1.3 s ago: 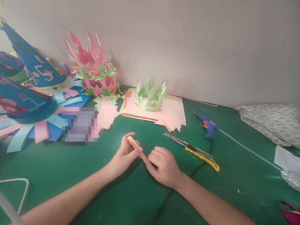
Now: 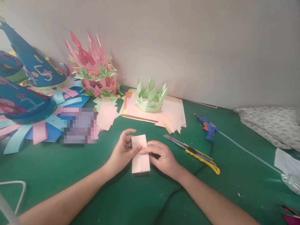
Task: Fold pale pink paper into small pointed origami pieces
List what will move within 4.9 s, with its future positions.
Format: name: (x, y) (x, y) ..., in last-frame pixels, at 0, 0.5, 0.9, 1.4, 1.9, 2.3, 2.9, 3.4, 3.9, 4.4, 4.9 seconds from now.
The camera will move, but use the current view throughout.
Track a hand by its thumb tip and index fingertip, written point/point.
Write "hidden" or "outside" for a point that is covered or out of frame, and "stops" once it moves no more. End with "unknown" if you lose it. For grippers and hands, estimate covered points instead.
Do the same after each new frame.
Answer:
folded pale pink paper: (140, 154) (140, 150) (143, 144) (142, 147) (141, 152) (148, 148) (146, 145) (146, 150) (144, 149) (144, 152) (145, 152)
left hand: (141, 144)/(137, 134) (139, 145)/(143, 144) (142, 152)/(147, 142) (141, 148)/(143, 144) (142, 147)/(141, 148) (143, 149)/(140, 152) (136, 151)/(139, 154) (141, 157)/(141, 166) (140, 150)/(134, 152) (142, 149)/(134, 152) (142, 149)/(137, 148)
right hand: (146, 153)/(140, 154) (144, 153)/(142, 153) (148, 148)/(147, 150) (148, 147)/(149, 144) (146, 149)/(148, 153) (152, 145)/(149, 142) (154, 143)/(152, 140) (152, 145)/(152, 146) (154, 145)/(150, 146) (152, 144)/(154, 151) (151, 145)/(152, 150)

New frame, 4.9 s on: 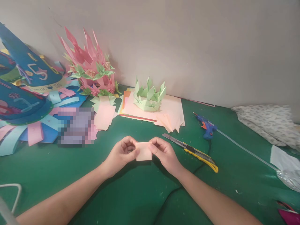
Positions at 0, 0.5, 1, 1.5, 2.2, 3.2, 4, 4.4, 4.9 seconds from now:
folded pale pink paper: (144, 151) (142, 152) (143, 152) (144, 153) (144, 151) (142, 146) (139, 147) (138, 148) (141, 150)
left hand: (141, 148)/(136, 148) (140, 145)/(138, 148) (139, 145)/(138, 148) (139, 144)/(137, 150) (139, 143)/(137, 148) (135, 140)/(135, 147) (134, 139)/(133, 145) (135, 140)/(132, 146) (138, 142)/(136, 146)
right hand: (150, 145)/(151, 149) (148, 145)/(151, 152) (150, 144)/(150, 148) (150, 144)/(152, 150) (149, 144)/(153, 151) (148, 149)/(147, 154) (147, 147)/(148, 158) (146, 150)/(148, 160) (147, 148)/(152, 161)

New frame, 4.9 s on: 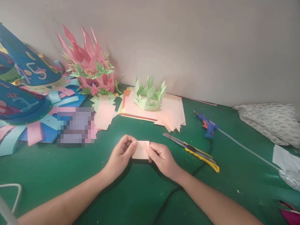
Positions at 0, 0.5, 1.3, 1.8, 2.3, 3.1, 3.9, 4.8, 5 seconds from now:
folded pale pink paper: (141, 150) (128, 142) (138, 144) (141, 145) (145, 142) (143, 141) stops
left hand: (138, 142)/(136, 146) (130, 136)/(127, 141) (147, 151)/(140, 139) (142, 153)/(139, 139) (140, 149)/(136, 140) (135, 146)/(134, 144) (137, 149)/(140, 150) (136, 145)/(135, 148) (136, 145)/(136, 148)
right hand: (147, 148)/(152, 161) (145, 155)/(152, 166) (146, 147)/(151, 138) (145, 150)/(148, 138) (146, 147)/(152, 137) (151, 145)/(148, 147) (146, 148)/(144, 151) stops

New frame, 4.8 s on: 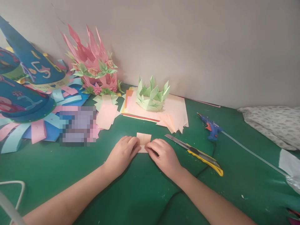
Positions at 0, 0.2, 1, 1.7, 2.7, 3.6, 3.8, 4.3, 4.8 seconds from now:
left hand: (138, 146)/(137, 148) (138, 146)/(138, 149) (137, 145)/(139, 148) (136, 145)/(140, 148) (136, 151)/(138, 152) (137, 150)/(137, 153) (136, 149)/(136, 154) (136, 149)/(137, 153) (139, 155)/(145, 157)
right hand: (148, 148)/(146, 151) (149, 148)/(145, 151) (148, 152)/(145, 152) (149, 153)/(145, 152) (150, 152)/(145, 152) (152, 158)/(145, 153) (155, 159)/(148, 154) (156, 150)/(152, 151) (151, 145)/(148, 135)

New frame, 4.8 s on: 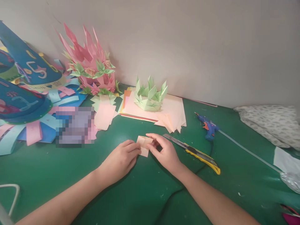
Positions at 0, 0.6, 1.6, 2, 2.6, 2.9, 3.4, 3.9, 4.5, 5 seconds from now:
folded pale pink paper: (144, 146) (147, 149) (145, 153) (146, 150) (146, 149) (145, 152) stops
right hand: (149, 145)/(146, 135) (149, 143)/(146, 134) (149, 148)/(147, 149) (151, 144)/(149, 145) (147, 141)/(149, 142) (148, 145)/(147, 148) (148, 152)/(146, 151) (148, 153)/(146, 154) stops

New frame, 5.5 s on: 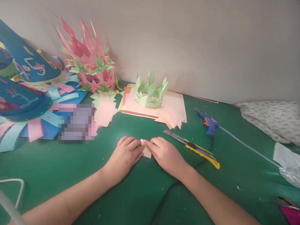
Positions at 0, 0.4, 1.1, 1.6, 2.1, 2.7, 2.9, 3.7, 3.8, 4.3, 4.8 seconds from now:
folded pale pink paper: (146, 149) (146, 150) (147, 150) (147, 148) (148, 149) (146, 149) (146, 148) (147, 145) (149, 145) (143, 142) (144, 147)
left hand: (141, 151)/(145, 149) (140, 153)/(144, 152) (141, 154)/(143, 155) (142, 153)/(143, 155) (145, 153)/(147, 152) (143, 151)/(147, 150) (142, 152)/(146, 151) (137, 152)/(143, 150) (140, 155)/(142, 156) (136, 140)/(135, 135) (139, 142)/(138, 136)
right hand: (152, 147)/(144, 142) (150, 147)/(142, 141) (150, 146)/(142, 141) (157, 146)/(149, 145) (161, 142)/(151, 142) (156, 145)/(150, 147) (148, 148)/(144, 141) (156, 139)/(153, 127) (158, 139)/(154, 127) (153, 145)/(150, 139) (148, 144)/(147, 144)

